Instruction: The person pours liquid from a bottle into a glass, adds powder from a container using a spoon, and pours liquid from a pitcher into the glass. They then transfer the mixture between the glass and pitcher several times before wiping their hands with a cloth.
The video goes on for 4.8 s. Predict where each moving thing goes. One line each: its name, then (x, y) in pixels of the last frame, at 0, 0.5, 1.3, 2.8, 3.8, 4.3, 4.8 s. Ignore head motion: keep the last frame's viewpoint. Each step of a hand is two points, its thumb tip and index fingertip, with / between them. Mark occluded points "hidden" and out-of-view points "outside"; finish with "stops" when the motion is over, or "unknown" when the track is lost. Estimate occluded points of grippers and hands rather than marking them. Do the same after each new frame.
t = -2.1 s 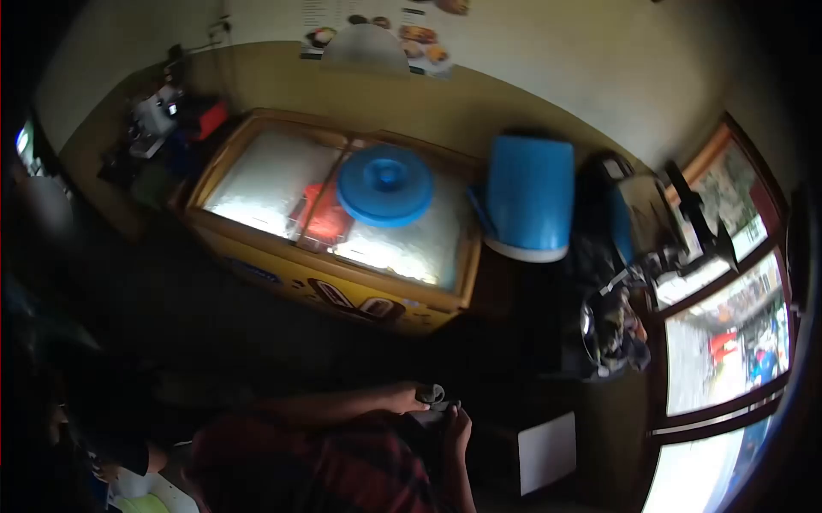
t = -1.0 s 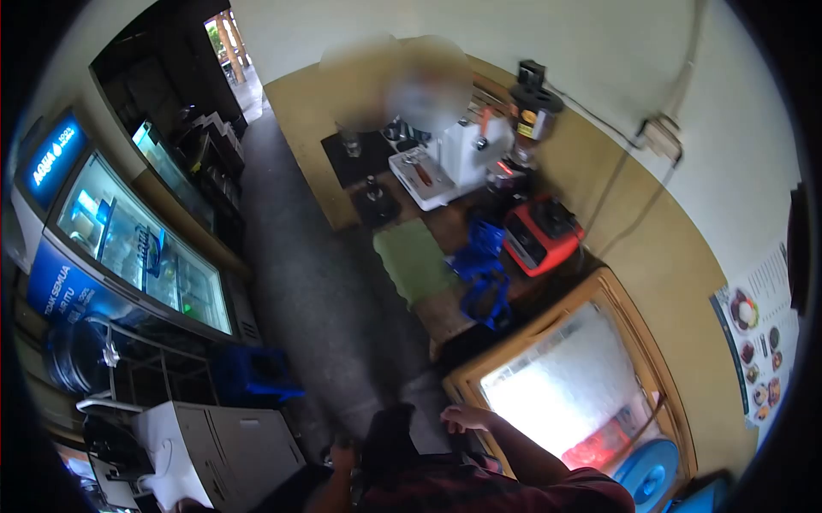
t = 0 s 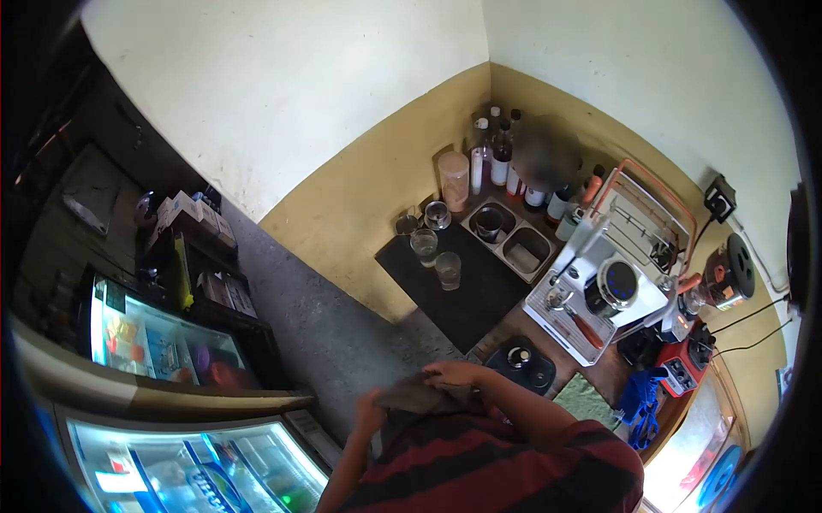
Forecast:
dark grey cloth: (421, 396) (397, 298) (477, 266) (558, 372) (582, 388) stops
left hand: (387, 394)/(390, 387) (386, 254)/(395, 261) (480, 257)/(479, 259) (448, 303)/(451, 303) (414, 269)/(407, 274) (405, 240)/(417, 215) (406, 243)/(422, 216)
right hand: (423, 385)/(420, 378) (406, 313)/(402, 304) (484, 269)/(491, 269) (562, 366)/(566, 360) (523, 322)/(526, 328) (435, 278)/(466, 250) (432, 286)/(472, 266)

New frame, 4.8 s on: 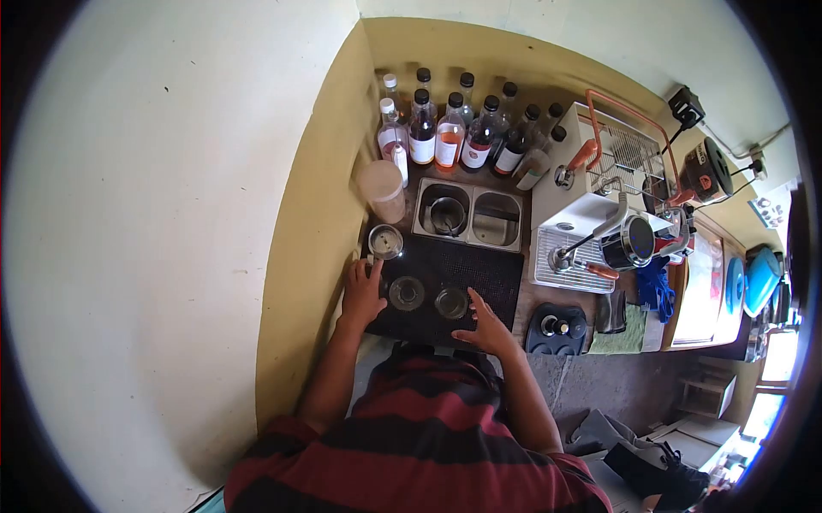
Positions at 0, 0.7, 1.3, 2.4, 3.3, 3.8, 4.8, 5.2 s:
tall clear drinking glass: (450, 303) (450, 303) (459, 305) (508, 316) (539, 325) (516, 341) (493, 294) (493, 294)
small glass pitcher with handle: (365, 273) (372, 295) (372, 301) (465, 333) (479, 336) (474, 345) (487, 356) (509, 323)
left hand: (380, 300)/(378, 262) (386, 305)/(361, 279) (366, 314)/(357, 302) (457, 353)/(453, 357) (458, 360)/(448, 364) (449, 369)/(443, 371) (470, 365)/(465, 370) (491, 340)/(488, 343)
right hand: (454, 337)/(475, 286) (445, 329)/(462, 283) (449, 321)/(459, 291) (515, 333)/(510, 296) (545, 334)/(533, 315) (521, 349)/(514, 331) (510, 377)/(506, 335) (520, 343)/(525, 308)

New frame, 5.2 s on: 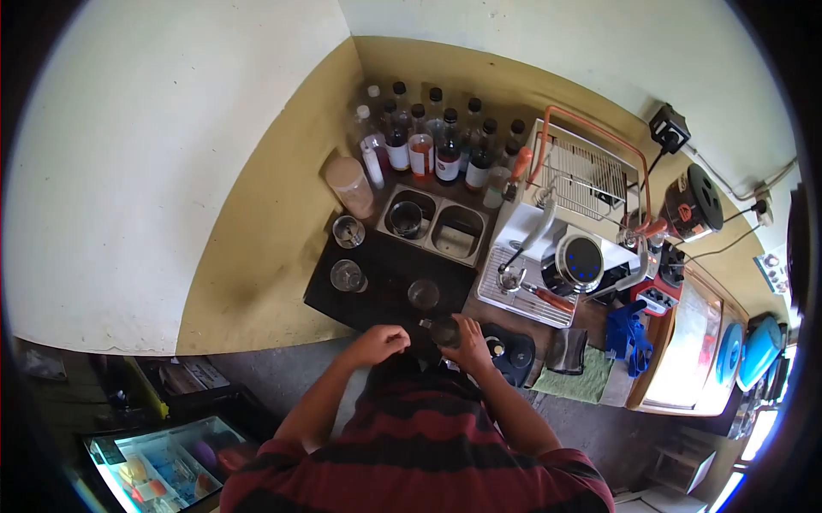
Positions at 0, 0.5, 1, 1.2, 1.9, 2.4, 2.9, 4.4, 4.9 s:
plastic jar of brown powder: (351, 187) (354, 193) (327, 196) (342, 280) (424, 346) (483, 358) (472, 355) (405, 407) (448, 389)
round jar lid: (343, 173) (342, 172) (298, 184) (304, 249) (346, 321) (396, 308) stops
small spoon: hidden hidden hidden hidden (428, 353) (479, 360) hidden hidden (468, 418)
left hand: (405, 334)/(402, 336) (362, 186)/(353, 152) (308, 208)/(320, 159) (303, 273)/(332, 224) (358, 312)/(365, 301) (395, 322)/(379, 303) (367, 347)/(354, 336) (400, 446)/(407, 413) (437, 417)/(440, 382)
right hand: (445, 351)/(455, 316) (440, 344)/(471, 298) (392, 304)/(430, 251) (335, 308)/(358, 238) (412, 384)/(454, 335) (455, 391)/(504, 356) (446, 398)/(488, 357) (390, 445)/(417, 411) (471, 424)/(474, 412)

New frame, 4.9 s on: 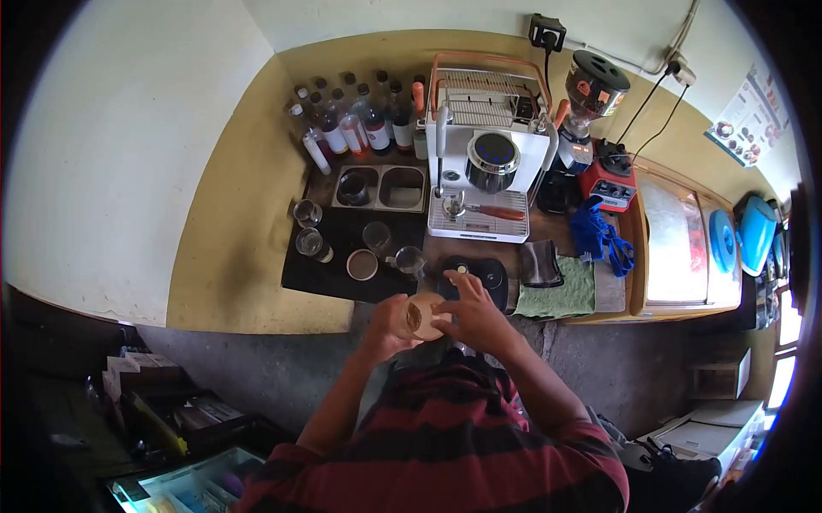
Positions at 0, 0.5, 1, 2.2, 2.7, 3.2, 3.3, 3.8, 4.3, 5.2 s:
plastic jar of brown powder: (423, 317) (425, 307) (400, 305) (383, 347) (386, 355) (384, 363) (378, 364) (362, 359) (389, 324) (401, 326)
small spoon: (434, 317) hidden hidden (394, 343) (398, 356) (388, 369) (381, 371) (367, 358) (392, 316) (404, 326)
left hand: (417, 344)/(404, 299) (426, 332)/(412, 290) (399, 336)/(385, 296) (374, 372)/(363, 334) (375, 379)/(367, 342) (374, 386)/(364, 349) (370, 387)/(358, 351) (362, 383)/(342, 350) (392, 353)/(376, 317) (419, 347)/(386, 323)
right hand: (439, 322)/(439, 311) (431, 302)/(432, 296) (415, 302)/(412, 295) (408, 346)/(412, 340) (416, 352)/(422, 348) (402, 366)/(408, 359) (396, 365)/(401, 358) (384, 352)/(386, 343) (399, 317)/(396, 308) (426, 274)/(428, 271)

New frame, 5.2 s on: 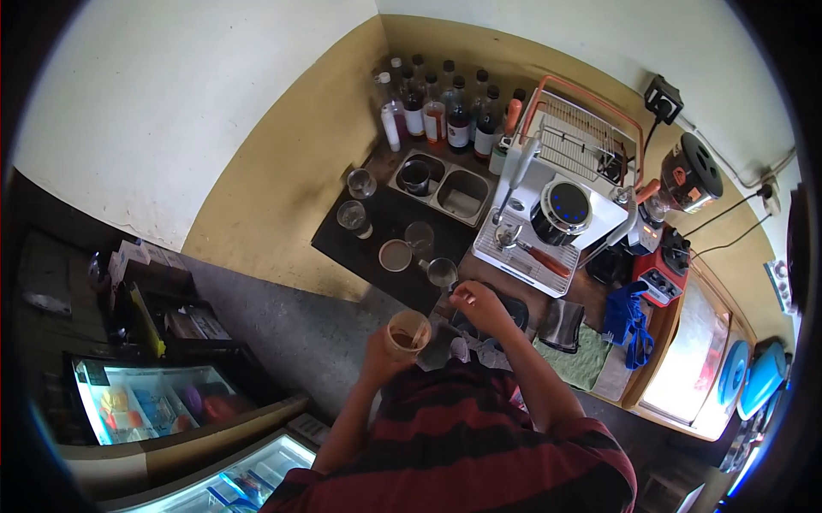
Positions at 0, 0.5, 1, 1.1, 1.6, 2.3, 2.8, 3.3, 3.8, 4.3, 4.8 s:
plastic jar of brown powder: (407, 335) (333, 323) (287, 307) (285, 306) (295, 278) (288, 277) (292, 274) (329, 280) (344, 286) (390, 307) (386, 322)
small spoon: (410, 336) (336, 330) (317, 306) (313, 302) (295, 279) (291, 275) (294, 274) (332, 280) (348, 288) (389, 299) (388, 324)
metal drip filter cup: (361, 183) (361, 183) (361, 183) (361, 183) (361, 183) (361, 183) (362, 166) (422, 228) stops
left hand: (416, 361)/(394, 326) (350, 349)/(323, 317) (295, 326)/(279, 303) (290, 324)/(276, 300) (294, 295)/(292, 270) (290, 294)/(285, 268) (296, 292)/(287, 265) (318, 301)/(319, 262) (336, 311)/(332, 269) (382, 332)/(378, 286) (382, 348)/(370, 306)
right hand: (452, 299)/(454, 296) (359, 229)/(362, 227) (362, 178)/(367, 171) (364, 179)/(368, 173) (409, 204)/(416, 199) (349, 177)/(356, 164) (354, 175)/(364, 145) (402, 240)/(417, 205) (393, 245)/(403, 216) (397, 298)/(399, 287) (419, 236)/(422, 227)

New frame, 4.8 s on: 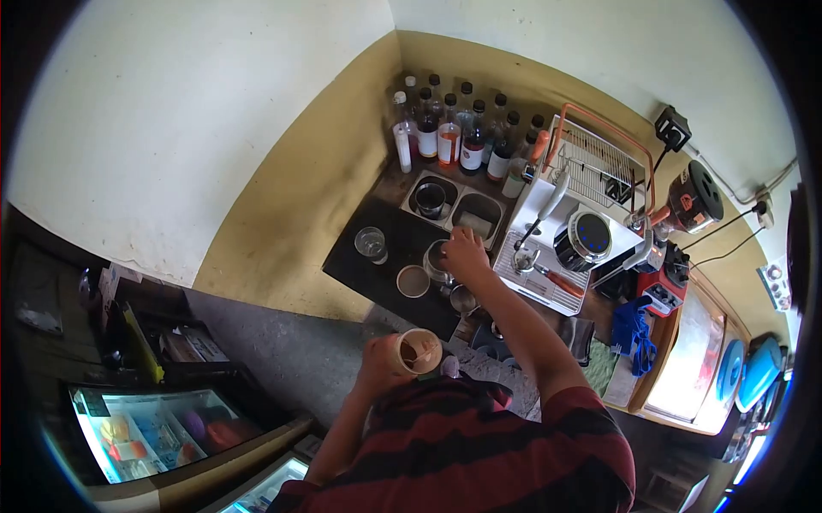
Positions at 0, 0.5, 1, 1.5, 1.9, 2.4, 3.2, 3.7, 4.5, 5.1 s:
plastic jar of brown powder: (416, 353) (401, 345) (398, 330) (416, 332) (434, 338) (431, 343) (428, 349) (431, 352) (435, 353) (430, 347)
small spoon: (419, 354) (401, 348) (397, 321) (433, 326) (444, 331) (457, 337) (460, 340) (463, 341) (466, 343) (468, 329)
left hand: (413, 377)/(400, 337) (400, 371)/(384, 330) (389, 356)/(377, 313) (404, 356)/(402, 312) (417, 367)/(419, 322) (423, 371)/(411, 332) (422, 378)/(411, 342) (424, 379)/(413, 343) (428, 381)/(417, 345) (425, 378)/(412, 339)
right hand: (444, 264)/(446, 255) (443, 263)/(445, 255) (410, 321)/(410, 312) (429, 332)/(431, 324) (447, 346)/(447, 342) (471, 330)/(474, 329) (480, 334)/(483, 334) (485, 335)/(487, 335) (487, 337)/(488, 337) (502, 324)/(497, 325)

